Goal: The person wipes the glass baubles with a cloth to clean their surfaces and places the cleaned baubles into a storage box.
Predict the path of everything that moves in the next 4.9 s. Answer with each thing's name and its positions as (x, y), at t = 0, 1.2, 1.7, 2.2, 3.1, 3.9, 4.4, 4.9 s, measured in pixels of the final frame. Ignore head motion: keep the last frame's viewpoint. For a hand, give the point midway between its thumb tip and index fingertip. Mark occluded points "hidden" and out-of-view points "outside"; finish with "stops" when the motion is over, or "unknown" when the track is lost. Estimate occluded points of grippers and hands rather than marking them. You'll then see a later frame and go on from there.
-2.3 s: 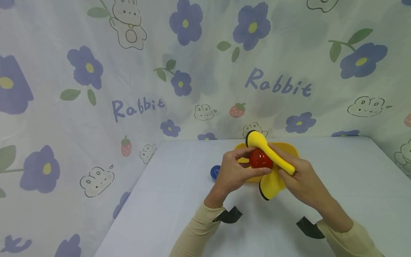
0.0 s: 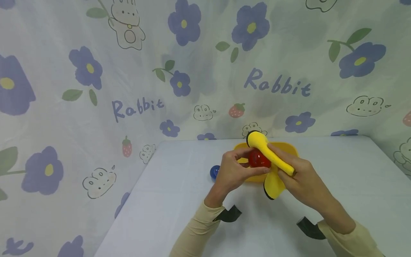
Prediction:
red glass bauble: (259, 159) (258, 154) (260, 153) (259, 152) (268, 156) (271, 164) (272, 167) (275, 169)
yellow cloth with black trim: (273, 162) (269, 175) (276, 171) (296, 152) (323, 139) stops
left hand: (259, 159) (257, 153) (255, 152) (254, 151) (264, 157) (266, 165) (268, 168) (246, 150)
right hand: (267, 158) (267, 159) (274, 154) (303, 137) (336, 126) stops

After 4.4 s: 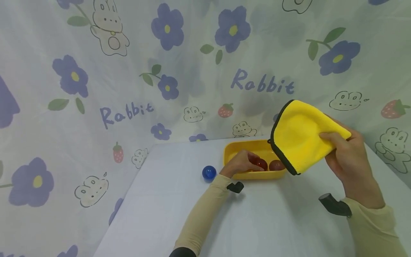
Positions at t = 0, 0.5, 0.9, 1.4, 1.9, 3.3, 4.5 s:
blue glass bauble: (209, 173) (209, 173) (209, 173) (209, 173) (209, 172) (223, 151) (233, 153)
yellow cloth with black trim: (304, 136) (302, 137) (300, 138) (297, 139) (295, 140) (283, 146) (252, 152)
left hand: (257, 166) (234, 150) (204, 157) (202, 171) (204, 173) (219, 151) (237, 154)
right hand: (314, 123) (311, 123) (309, 123) (305, 124) (302, 125) (288, 131) (245, 149)

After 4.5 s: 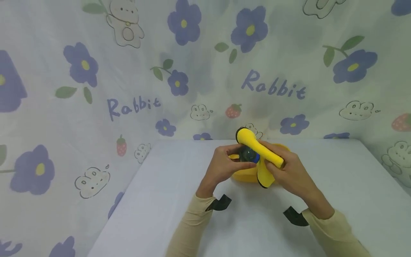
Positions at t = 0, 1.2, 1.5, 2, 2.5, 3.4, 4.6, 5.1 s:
blue glass bauble: (249, 155) (248, 152) (247, 151) (246, 150) (245, 152) (256, 165) (249, 152) (250, 155)
yellow cloth with black trim: (264, 155) (262, 160) (261, 161) (261, 157) (257, 152) (266, 161) (262, 165) (264, 160)
left hand: (247, 156) (245, 154) (243, 150) (244, 149) (248, 155) (253, 166) (243, 150) (246, 153)

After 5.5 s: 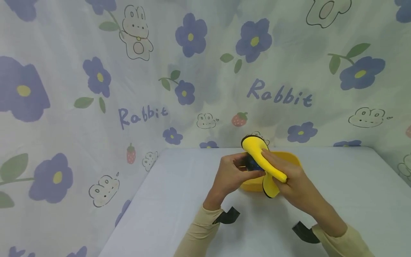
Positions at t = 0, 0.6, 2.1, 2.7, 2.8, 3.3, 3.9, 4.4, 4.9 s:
blue glass bauble: (254, 163) (260, 169) (257, 159) (257, 159) (257, 160) (262, 167) (264, 167) (260, 161) (258, 157)
yellow cloth with black trim: (266, 163) (269, 165) (271, 174) (273, 166) (272, 163) (269, 161) (277, 164) (273, 176) (271, 174)
left hand: (256, 165) (260, 171) (253, 157) (255, 158) (257, 160) (263, 168) (262, 169) (259, 161) (253, 153)
right hand: (261, 165) (262, 162) (262, 163) (265, 163) stops

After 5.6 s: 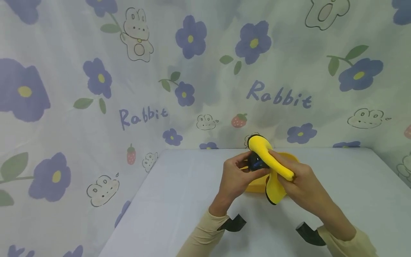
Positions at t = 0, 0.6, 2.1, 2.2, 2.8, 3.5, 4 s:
blue glass bauble: (258, 162) (260, 170) (250, 156) (249, 157) (254, 166) (263, 171) (256, 160)
yellow cloth with black trim: (273, 166) (268, 165) (266, 176) (267, 175) (268, 166) (274, 165) (266, 180)
left hand: (258, 162) (263, 171) (248, 156) (248, 156) (257, 166) (260, 173) (254, 159)

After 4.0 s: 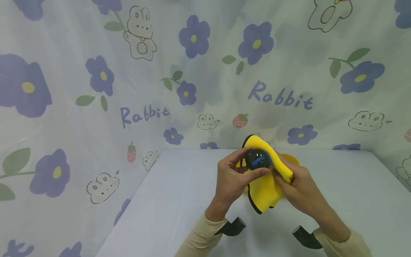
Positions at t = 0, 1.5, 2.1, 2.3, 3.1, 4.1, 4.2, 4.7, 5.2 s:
yellow cloth with black trim: (268, 180) (276, 174) (268, 177) (269, 177) (273, 169) (275, 175) (274, 177) (267, 180) (271, 175)
left hand: (256, 158) (260, 168) (253, 157) (252, 155) (255, 161) (259, 167) (258, 166) (252, 157) (251, 158)

